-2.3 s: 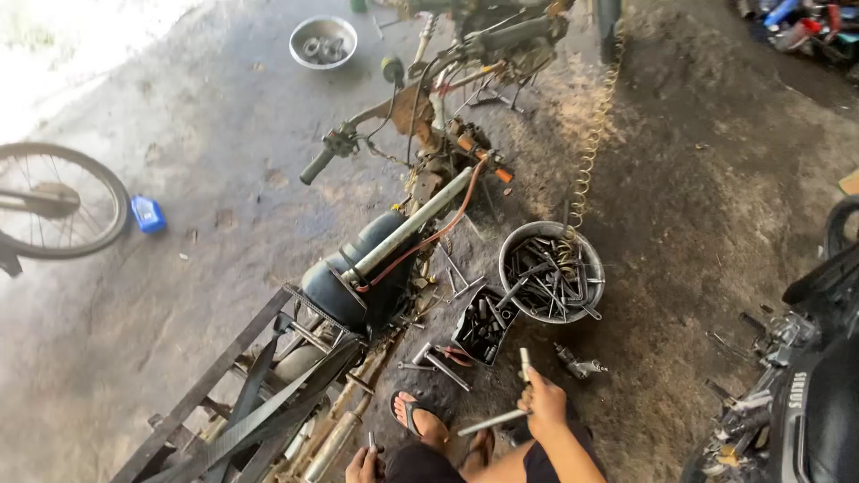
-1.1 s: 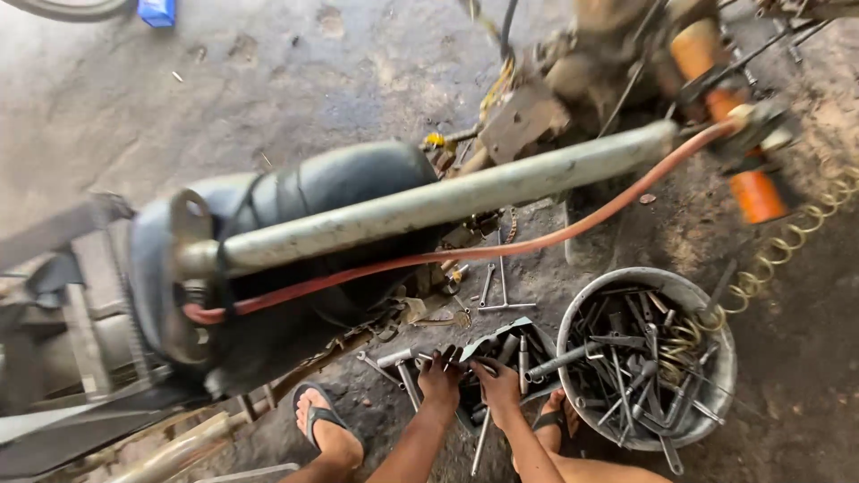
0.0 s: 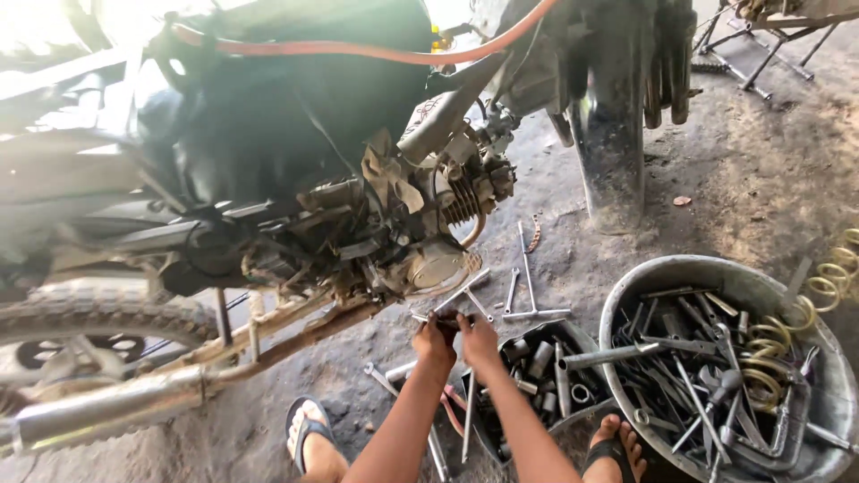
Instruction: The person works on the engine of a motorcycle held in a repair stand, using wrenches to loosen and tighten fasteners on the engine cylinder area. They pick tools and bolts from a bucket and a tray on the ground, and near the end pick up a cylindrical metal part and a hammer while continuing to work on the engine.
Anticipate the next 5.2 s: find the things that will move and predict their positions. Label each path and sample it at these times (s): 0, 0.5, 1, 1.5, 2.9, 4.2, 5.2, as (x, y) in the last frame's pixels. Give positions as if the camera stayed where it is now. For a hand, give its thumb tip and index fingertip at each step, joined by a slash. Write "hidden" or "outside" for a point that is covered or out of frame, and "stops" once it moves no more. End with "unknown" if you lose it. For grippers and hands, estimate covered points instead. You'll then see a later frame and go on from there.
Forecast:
L-shaped socket wrench handle: (471, 392) (502, 392) (495, 305) (505, 274) (511, 265) (507, 278) (472, 302)
long slim metal socket: (440, 322) (460, 319) (476, 278) (475, 234) (471, 222) (470, 225) (469, 232)
left hand: (430, 310)/(438, 308) (450, 309)/(457, 308) (476, 263)/(487, 258) (473, 242)/(485, 239) (470, 237)/(480, 236) (468, 233)/(478, 235) (476, 294)/(487, 307)
right hand: (459, 315)/(470, 318) (490, 328)/(488, 354) (487, 314)/(489, 315) (508, 280)/(511, 276) (523, 270)/(536, 268) (516, 294)/(522, 304) (479, 247)/(473, 251)

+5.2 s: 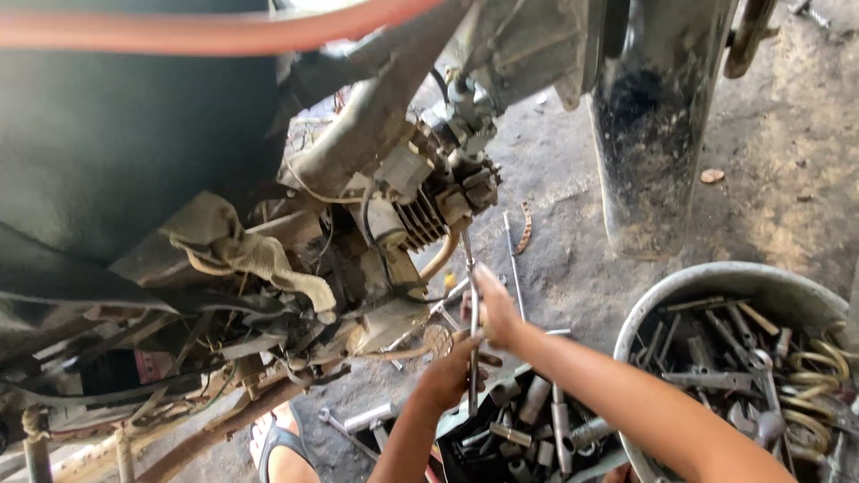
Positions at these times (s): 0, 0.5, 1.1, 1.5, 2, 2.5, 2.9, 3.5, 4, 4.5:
L-shaped socket wrench handle: (474, 342) (450, 310) (441, 291) (440, 291) (442, 288) (448, 296) (464, 310) (506, 329) (513, 312) (487, 321)
left hand: (479, 334)/(492, 346) (432, 342)/(432, 343) (428, 313)/(425, 302) (441, 304)/(442, 292) (412, 291)/(422, 279) (409, 303)/(423, 292) (449, 338)/(449, 325) (522, 366)/(534, 339) (564, 356)/(561, 324) (508, 359)/(504, 345)
right hand: (481, 271)/(473, 273) (471, 259)/(463, 276) (471, 261)/(466, 275) (469, 261)/(464, 276) (466, 265)/(465, 273) (464, 270)/(462, 267) (471, 261)/(471, 270) (468, 265)/(470, 279) (469, 266)/(469, 281) (463, 260)/(470, 272)

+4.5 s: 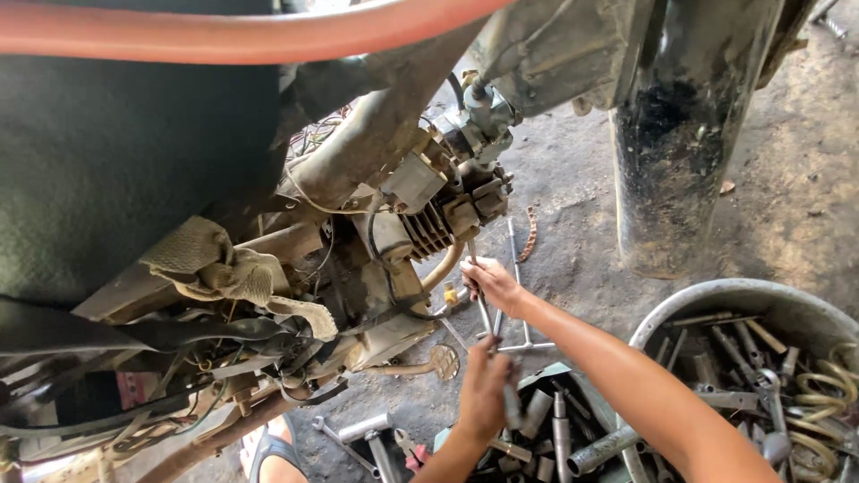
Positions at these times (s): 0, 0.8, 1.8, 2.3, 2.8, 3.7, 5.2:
L-shaped socket wrench handle: (490, 333) (520, 318) (447, 304) (456, 299) (460, 320) (468, 368) (468, 368)
long slim metal socket: (472, 254) (479, 255) (476, 250) (478, 258) (484, 265) (506, 297) (520, 216)
left hand: (513, 375)/(509, 360) (582, 355)/(574, 333) (386, 297)/(400, 285) (460, 291)/(462, 286) (445, 317)/(452, 317) (615, 427)/(599, 424) (530, 368)/(511, 357)
right hand: (463, 265)/(470, 278) (467, 270)/(477, 286) (468, 259)/(470, 279) (468, 262)/(468, 281) (469, 278)/(471, 296) (494, 320)/(506, 320) (539, 204)/(533, 204)

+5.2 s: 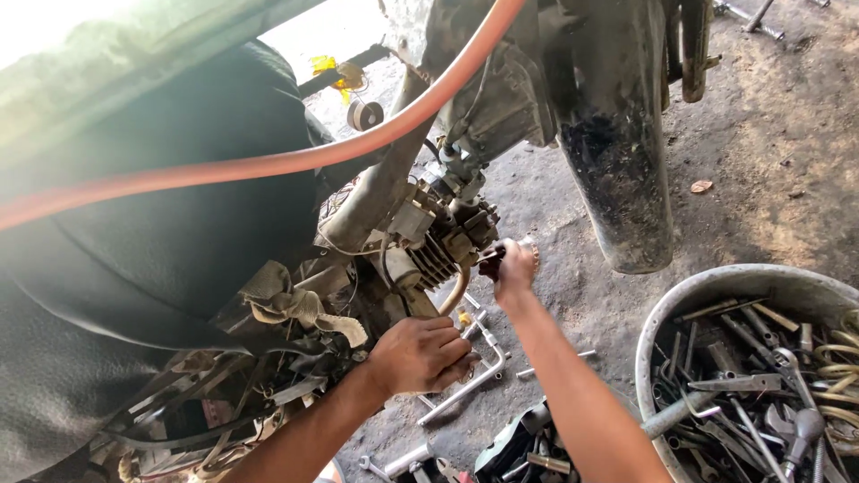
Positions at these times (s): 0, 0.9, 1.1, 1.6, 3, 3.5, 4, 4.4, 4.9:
long slim metal socket: (491, 255) (476, 348) (473, 327) (498, 260) (496, 251) (471, 323) (490, 251) (457, 308) (501, 254)
right hand: (504, 243)/(499, 244) (474, 354)/(468, 345) (484, 345)/(492, 321) (506, 253)/(494, 256) (504, 236)/(493, 243) (457, 312)/(455, 296) (503, 232)/(494, 240) (474, 296)/(463, 276) (515, 241)/(495, 242)

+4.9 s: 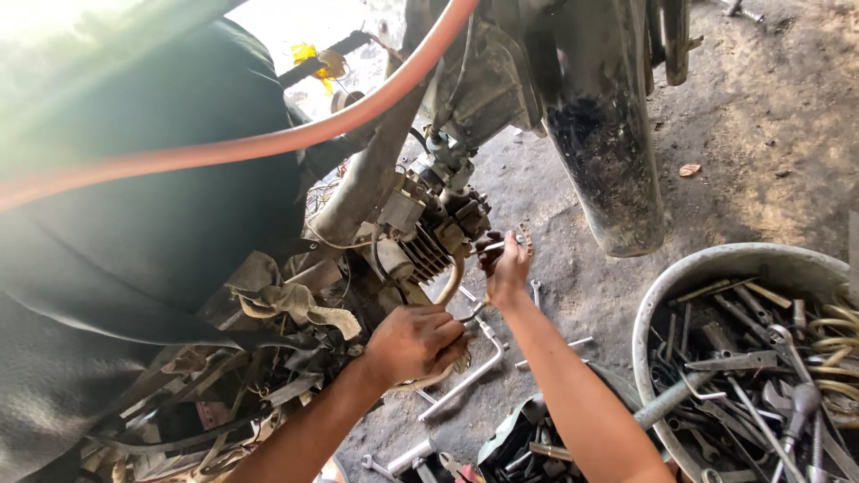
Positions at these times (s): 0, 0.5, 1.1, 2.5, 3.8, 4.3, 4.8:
long slim metal socket: (499, 244) (466, 308) (488, 244) (493, 230) (492, 238) (469, 313) (474, 309)
right hand: (513, 231)/(492, 232) (452, 302)/(462, 271) (507, 221)/(495, 232) (504, 205)/(494, 217) (508, 214)/(495, 226) (466, 274)/(460, 274) (477, 252)/(475, 245)

